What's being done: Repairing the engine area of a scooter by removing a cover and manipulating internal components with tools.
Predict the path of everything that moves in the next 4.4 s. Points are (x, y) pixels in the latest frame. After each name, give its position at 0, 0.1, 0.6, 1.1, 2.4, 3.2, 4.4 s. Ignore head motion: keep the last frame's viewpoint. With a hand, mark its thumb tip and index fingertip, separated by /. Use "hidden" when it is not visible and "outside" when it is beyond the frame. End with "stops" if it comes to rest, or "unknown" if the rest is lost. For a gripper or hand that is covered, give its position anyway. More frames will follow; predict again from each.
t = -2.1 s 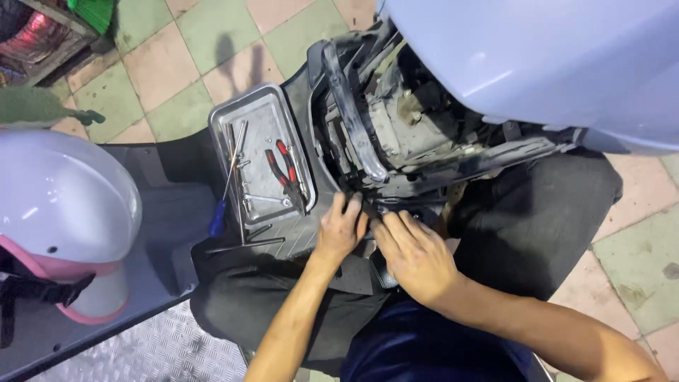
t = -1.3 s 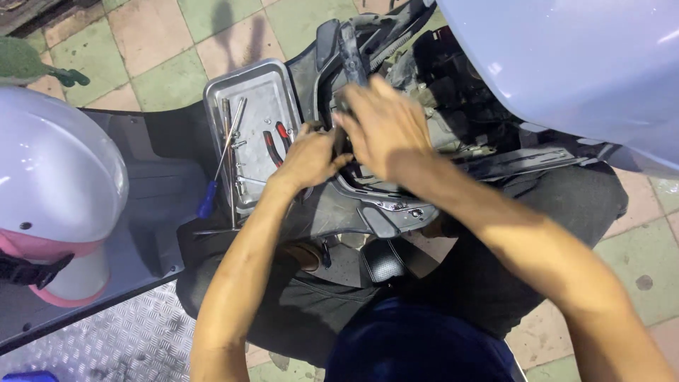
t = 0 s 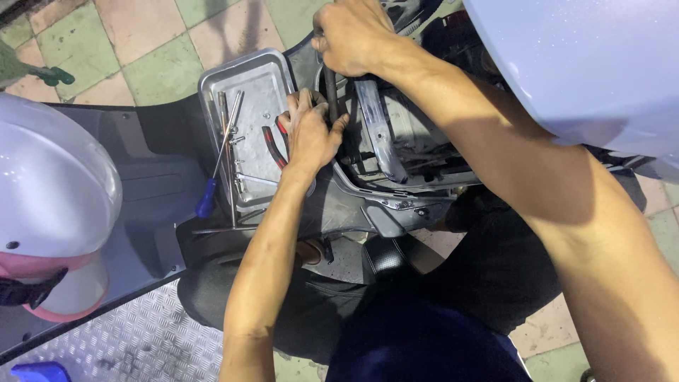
black-handled ratchet wrench: (332, 95) (331, 95) (328, 92) (330, 101) (332, 124) (349, 171) (352, 110)
left hand: (346, 118)/(329, 112) (345, 118)/(330, 113) (346, 116)/(331, 121) (350, 129)/(329, 120) (354, 142)/(336, 136) (357, 169)/(348, 163) (361, 138)/(366, 149)
right hand: (315, 44)/(331, 43) (314, 43)/(331, 43) (310, 44)/(332, 48) (326, 65)/(325, 68) (334, 87)/(333, 76) (355, 153)/(351, 129) (342, 83)/(358, 86)

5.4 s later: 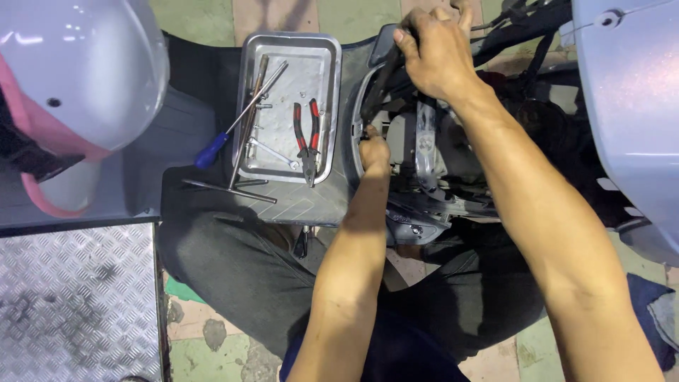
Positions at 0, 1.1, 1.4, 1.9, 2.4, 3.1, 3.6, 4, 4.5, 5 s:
black-handled ratchet wrench: (383, 81) (381, 72) (378, 72) (367, 80) (375, 104) (373, 144) (373, 171) (383, 122) (376, 79) (377, 94)
left hand: (367, 125)/(379, 144) (372, 118)/(373, 141) (376, 124)/(373, 145) (379, 131)/(371, 149) (379, 132)/(377, 145) (377, 133)/(370, 140) (380, 129)/(374, 140) (382, 137)/(374, 141) (388, 129)/(377, 146) (385, 135)/(375, 149)
right hand: (396, 32)/(403, 32) (407, 12)/(408, 11) (399, 23)/(403, 24) (378, 15)/(386, 9) (379, 84)/(397, 83) (378, 142)/(389, 138) (378, 196)/(382, 184) (392, 101)/(403, 106) (386, 14)/(398, 2) (386, 52)/(396, 43)

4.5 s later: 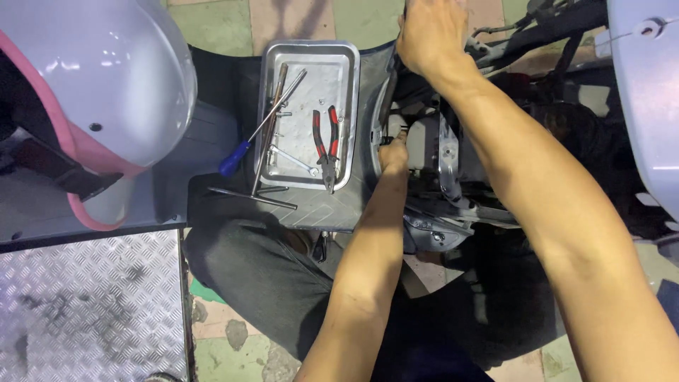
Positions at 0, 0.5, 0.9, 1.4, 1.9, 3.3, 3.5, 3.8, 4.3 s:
black-handled ratchet wrench: (392, 83) (392, 98) (399, 118) (402, 138) (402, 126) (386, 92) (382, 93) (381, 119) (381, 118)
left hand: (403, 132)/(392, 149) (400, 139)/(391, 152) (398, 139)/(392, 152) (405, 153)/(405, 160) (392, 148)/(391, 155) (402, 132)/(387, 151) (403, 132)/(389, 148) (397, 138)/(389, 149) (397, 138)/(390, 148)
right hand: (402, 19)/(414, 6) (403, 58)/(413, 49) (409, 86)/(420, 85) (406, 120)/(418, 122) (422, 111)/(436, 111) unknown

